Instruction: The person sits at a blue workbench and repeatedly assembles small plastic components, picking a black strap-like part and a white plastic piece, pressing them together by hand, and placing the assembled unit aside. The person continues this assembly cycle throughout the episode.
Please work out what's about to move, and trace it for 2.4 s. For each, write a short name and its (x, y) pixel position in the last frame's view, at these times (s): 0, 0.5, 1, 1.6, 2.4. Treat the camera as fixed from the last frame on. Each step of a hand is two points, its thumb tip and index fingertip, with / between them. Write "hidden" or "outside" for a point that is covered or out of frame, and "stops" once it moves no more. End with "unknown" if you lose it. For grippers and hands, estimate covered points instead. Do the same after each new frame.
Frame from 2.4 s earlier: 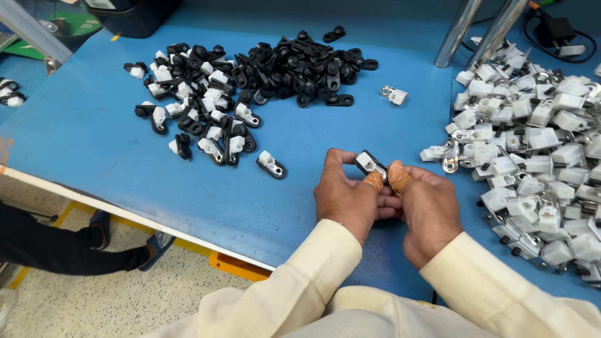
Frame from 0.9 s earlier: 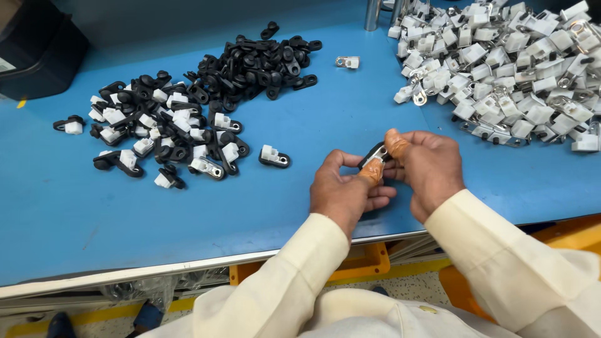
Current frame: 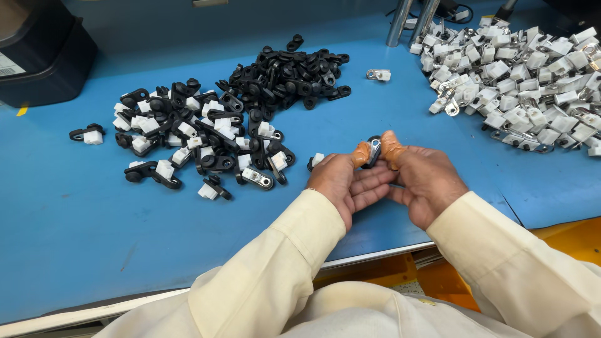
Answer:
black and white assembled switch: (372, 151) (365, 150) (310, 123) hidden hidden
pile of white plastic pieces: (516, 84) (516, 84) (516, 84) (516, 84) (519, 115)
left hand: (360, 152)/(373, 156) (369, 159)/(354, 144) (309, 136)/(299, 118) (251, 105)/(240, 79) (475, 83)/(458, 59)
right hand: (391, 139)/(382, 155) (382, 147)/(373, 146) (365, 156)/(358, 160) (408, 159)/(409, 141) (483, 105)/(487, 69)

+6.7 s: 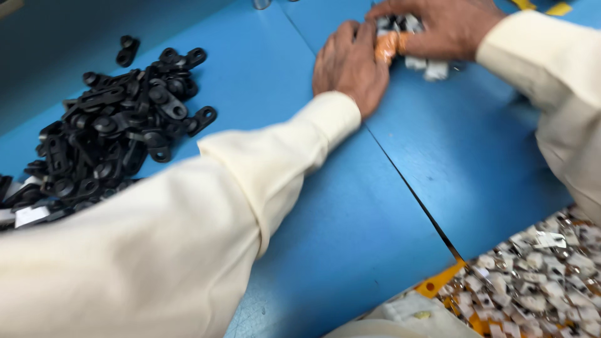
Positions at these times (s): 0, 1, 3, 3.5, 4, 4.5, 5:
left hand: (382, 55)/(373, 18) (424, 176)/(429, 128) (366, 153)/(352, 124) (361, 157)/(349, 125) (358, 156)/(346, 127) (351, 158)/(344, 124) (346, 161)/(344, 125)
right hand: (380, 56)/(366, 15) (487, 94)/(482, 53) unknown

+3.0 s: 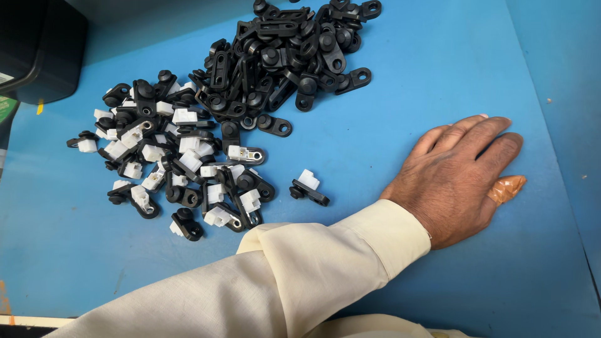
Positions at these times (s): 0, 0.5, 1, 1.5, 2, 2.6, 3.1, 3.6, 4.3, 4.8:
pile of black and white assembled switches: (174, 155) (174, 155) (174, 155) (174, 155) (174, 155) (174, 155) (174, 155) (174, 155) (174, 155) (164, 139)
black and white assembled switch: (309, 188) (309, 188) (309, 188) (309, 188) (309, 188) (309, 188) (309, 188) (309, 188) (290, 172) (250, 168)
left hand: (521, 184)/(517, 144) (513, 185)/(514, 145) (511, 183)/(510, 146) (497, 181)/(507, 141) (487, 181)/(505, 142) (514, 178)/(507, 141) (362, 151)/(357, 127) (233, 192)/(233, 158) (309, 195)/(305, 182) (238, 195)/(229, 175)

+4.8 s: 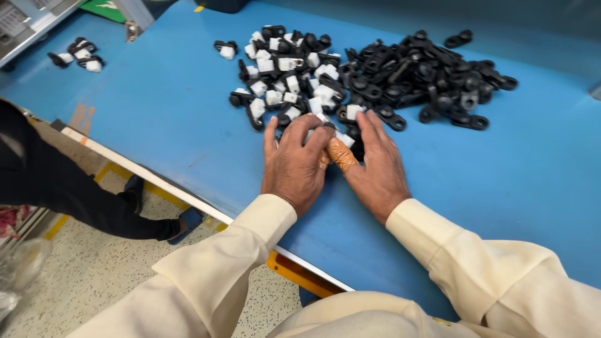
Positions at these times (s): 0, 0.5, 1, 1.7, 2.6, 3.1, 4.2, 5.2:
pile of black and white assembled switches: (291, 84) (292, 93) (277, 79) (247, 59) (249, 60) (228, 53) (214, 56) (214, 56)
black rubber strap part: hidden hidden hidden hidden hidden hidden (327, 84) (478, 197)
left hand: (326, 154)/(334, 135) (336, 191)/(322, 120) (300, 147)/(275, 82) (263, 128)/(211, 57) (275, 106)/(252, 60) (241, 89)/(227, 39) (327, 90)/(329, 65) (481, 202)/(497, 171)
right hand: (349, 156)/(363, 111) (333, 151)/(358, 112) (294, 120)/(305, 89) (278, 56)/(301, 21) (286, 31)/(311, 7) unknown

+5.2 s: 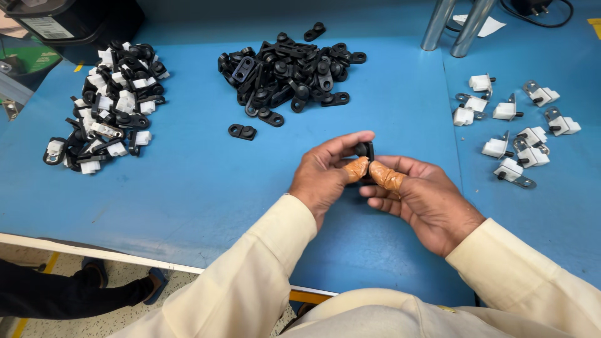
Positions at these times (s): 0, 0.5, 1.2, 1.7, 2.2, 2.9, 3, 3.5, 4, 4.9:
black rubber strap part: (366, 160) (379, 167) (371, 186) (374, 185) (376, 178) (411, 162) (407, 162) (405, 167) (397, 170) (392, 160)
white plastic piece with metal tab: (463, 116) (465, 114) (463, 110) (436, 146) (440, 153) (416, 143) (414, 144) (404, 149) (398, 159) (395, 146)
left hand: (366, 163)/(371, 134) (364, 171)/(369, 153) (364, 180)/(357, 176) (365, 186)/(354, 183) (363, 178)/(354, 175) (397, 160)/(387, 160) (398, 160)/(385, 163) (390, 167)/(385, 169) (377, 158)/(385, 164) (388, 166)/(386, 169)
right hand: (380, 169)/(371, 164) (449, 134)/(456, 116) (454, 127)/(460, 97) (438, 158)/(445, 137) (436, 164)/(442, 143) (424, 152)/(418, 137) (422, 153)/(415, 138) (410, 157)/(405, 140) (408, 165)/(400, 152) (408, 152)/(393, 146)

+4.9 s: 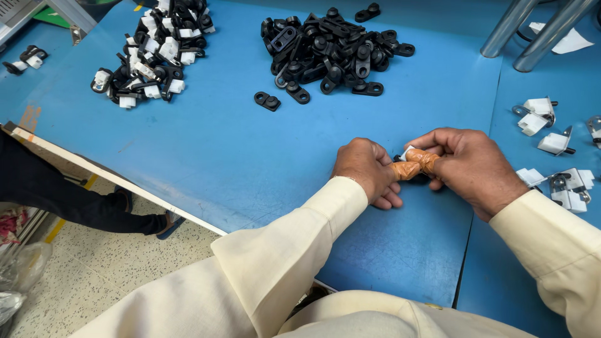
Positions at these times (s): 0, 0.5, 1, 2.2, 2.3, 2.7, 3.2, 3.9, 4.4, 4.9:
black rubber strap part: (402, 167) (406, 174) (404, 171) (396, 164) (396, 165) (390, 165) (408, 180) (388, 170) (392, 164) (393, 163)
white plastic piece with metal tab: (409, 154) (408, 154) (406, 157) (401, 166) (401, 168) (395, 168) (394, 161) (380, 164) (386, 159) (388, 159)
left hand: (396, 172)/(392, 175) (387, 165)/(394, 172) (394, 171)/(390, 173) (401, 174)/(396, 176) (401, 176)/(397, 179) (400, 178)/(392, 180) (402, 181)/(398, 181) (387, 182)/(387, 182) (384, 179)/(393, 176) (390, 181)/(398, 175)
right hand: (422, 163)/(409, 153) (407, 163)/(404, 147) (419, 165)/(403, 149) (408, 157)/(407, 162) (409, 157)/(406, 161) (400, 153)/(404, 155) (409, 164)/(409, 174) (410, 186)/(399, 179) (423, 165)/(411, 175) (418, 169)/(412, 177)

